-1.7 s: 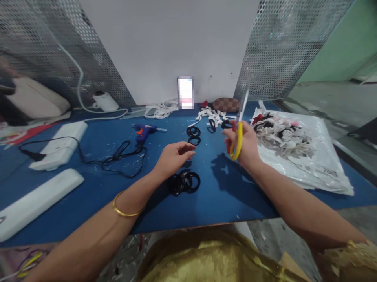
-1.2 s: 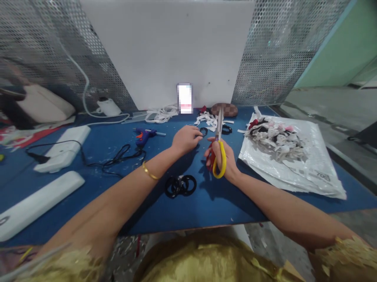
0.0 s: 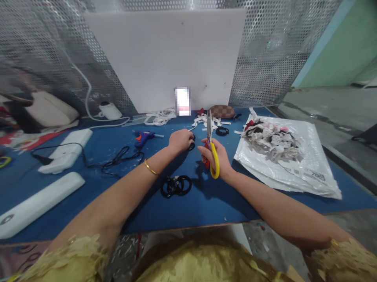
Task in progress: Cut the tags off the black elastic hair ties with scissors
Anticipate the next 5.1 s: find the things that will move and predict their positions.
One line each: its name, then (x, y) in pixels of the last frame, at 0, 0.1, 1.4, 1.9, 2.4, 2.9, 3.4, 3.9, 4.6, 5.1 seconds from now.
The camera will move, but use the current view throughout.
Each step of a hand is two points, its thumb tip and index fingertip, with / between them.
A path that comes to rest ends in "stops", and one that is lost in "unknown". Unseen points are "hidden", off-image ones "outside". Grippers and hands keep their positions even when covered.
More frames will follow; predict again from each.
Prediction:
scissors with yellow and red handles: (211, 147) (211, 147) (209, 147) (205, 150) (203, 156) (207, 156) (202, 159) (201, 163) (197, 164) (192, 167)
black elastic hair tie: (191, 143) (191, 142) (168, 153) (167, 154) (172, 158) (179, 157) (178, 159) (178, 166) (177, 164) hidden
left hand: (192, 141)/(194, 141) (192, 140)/(193, 141) (192, 158)/(191, 163) (189, 154)/(191, 156) (192, 156)/(188, 157) (195, 161)/(195, 161) (194, 161)/(195, 163) (195, 166)/(197, 167) (191, 164)/(195, 162) (195, 163)/(197, 166)
right hand: (198, 148)/(202, 143) (198, 148)/(203, 143) (192, 155)/(197, 144) (190, 163)/(192, 149) (191, 167)/(192, 150) (198, 160)/(199, 144) (198, 163)/(196, 146) (198, 164)/(192, 150) (202, 162)/(192, 149) (200, 162)/(189, 151)

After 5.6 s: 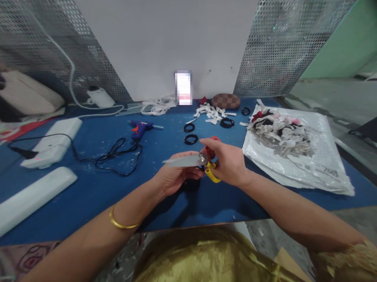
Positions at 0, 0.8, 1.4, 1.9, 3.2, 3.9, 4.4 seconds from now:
scissors with yellow and red handles: (202, 161) (204, 147) (205, 146) (204, 148) (205, 149) (208, 148) (217, 139)
black elastic hair tie: hidden (179, 148) (182, 147) (179, 143) (181, 139) (187, 139) (194, 150)
left hand: (203, 160)/(204, 159) (182, 140)/(177, 140) (183, 141)/(182, 143) (180, 142)/(180, 141) (181, 138)/(180, 135) (182, 139)/(182, 138) (195, 149)/(196, 148)
right hand: (208, 157)/(199, 144) (203, 154)/(204, 137) (204, 154)/(206, 137) (202, 156)/(203, 141) (199, 160)/(202, 143) (199, 156)/(205, 145) (200, 154)/(203, 135)

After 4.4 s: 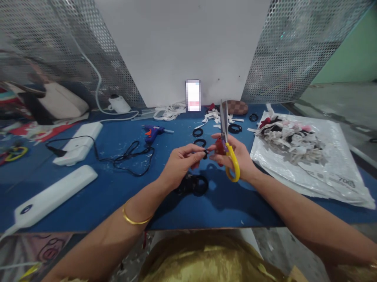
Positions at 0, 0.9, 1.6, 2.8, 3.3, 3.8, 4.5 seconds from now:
scissors with yellow and red handles: (226, 144) (225, 144) (268, 131) (257, 133) (228, 145) (231, 143) (228, 144)
black elastic hair tie: (204, 154) (212, 150) (237, 130) hidden hidden hidden hidden
black elastic hair tie: (200, 143) (200, 143) (200, 143) (228, 131) (209, 146) (208, 147) (206, 152)
left hand: (205, 152)/(206, 152) (190, 157)/(189, 157) (123, 273)/(131, 273) (229, 131)/(226, 134) (207, 144)/(208, 146) (215, 157)/(211, 152) (207, 146)/(208, 145)
right hand: (209, 158)/(213, 140) (214, 155)/(216, 142) (249, 124)/(258, 123) (240, 130)/(251, 120) (213, 153)/(216, 142) (215, 150)/(219, 137) (213, 151)/(216, 140)

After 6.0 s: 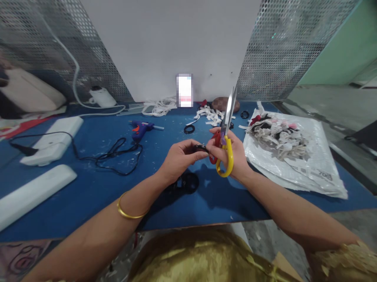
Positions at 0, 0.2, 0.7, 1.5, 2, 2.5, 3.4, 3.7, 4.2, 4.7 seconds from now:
scissors with yellow and red handles: (226, 137) (224, 137) (224, 138) (207, 144) (208, 144) (208, 145) (215, 142) (217, 141) (208, 142) (207, 144)
black elastic hair tie: (201, 148) (200, 149) (199, 150) (175, 132) (175, 133) (175, 134) (199, 150) (203, 150) (184, 134) (184, 136)
left hand: (209, 153)/(204, 152) (205, 148)/(202, 151) (204, 150)/(201, 151) (183, 135)/(178, 132) (184, 137)/(179, 134) (184, 138)/(179, 134) (204, 151)/(201, 150) (199, 145)/(198, 150) (182, 131)/(183, 131) (184, 134)/(185, 134)
right hand: (207, 147)/(212, 133) (206, 147)/(211, 134) (206, 148)/(211, 134) (207, 150)/(210, 133) (206, 151)/(209, 136) (206, 150)/(209, 135) (202, 156)/(203, 139) (205, 152)/(206, 135) (208, 147)/(212, 131) (207, 149)/(210, 134)

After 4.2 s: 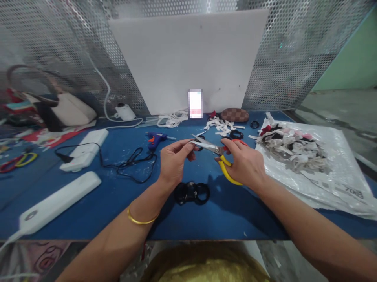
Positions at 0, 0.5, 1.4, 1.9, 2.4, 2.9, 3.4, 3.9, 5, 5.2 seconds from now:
scissors with yellow and red handles: (219, 153) (218, 154) (219, 156) (219, 157) (220, 156) (233, 147) (233, 149) (231, 148) (229, 150) (229, 151)
black elastic hair tie: (196, 146) (196, 147) (195, 147) (197, 147) (199, 146) (207, 152) (213, 155) stops
left hand: (195, 143)/(196, 143) (197, 145)/(198, 145) (196, 147)/(196, 145) (195, 147)/(195, 146) (197, 147)/(196, 147) (210, 157)/(212, 153) (214, 162)/(216, 160) (218, 163)/(216, 166) (215, 161)/(213, 162) (214, 160)/(215, 158)
right hand: (219, 158)/(222, 142) (218, 159)/(221, 145) (218, 161)/(219, 150) (218, 162)/(219, 150) (218, 162)/(220, 154) (219, 153)/(219, 143) (220, 156)/(220, 144) (219, 158)/(218, 146) stops

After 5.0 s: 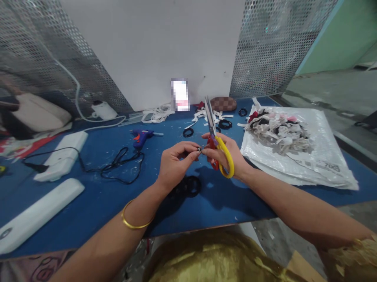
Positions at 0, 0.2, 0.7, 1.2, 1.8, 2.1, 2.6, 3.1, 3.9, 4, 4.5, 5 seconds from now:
scissors with yellow and red handles: (214, 140) (215, 141) (216, 141) (214, 140) (215, 139) (210, 144) (205, 146) (205, 148) stops
black elastic hair tie: (197, 150) (197, 148) (198, 150) (200, 153) (200, 152) (190, 146) (171, 139) (174, 141) (170, 143) stops
left hand: (201, 153)/(200, 154) (200, 152)/(202, 150) (203, 152)/(200, 147) (202, 153)/(200, 152) (203, 153)/(203, 149) (195, 147)/(192, 142) (180, 140)/(171, 135) (181, 143)/(169, 136) (181, 145)/(171, 138) (181, 145)/(171, 139) (182, 144)/(170, 138) (180, 144)/(167, 136)

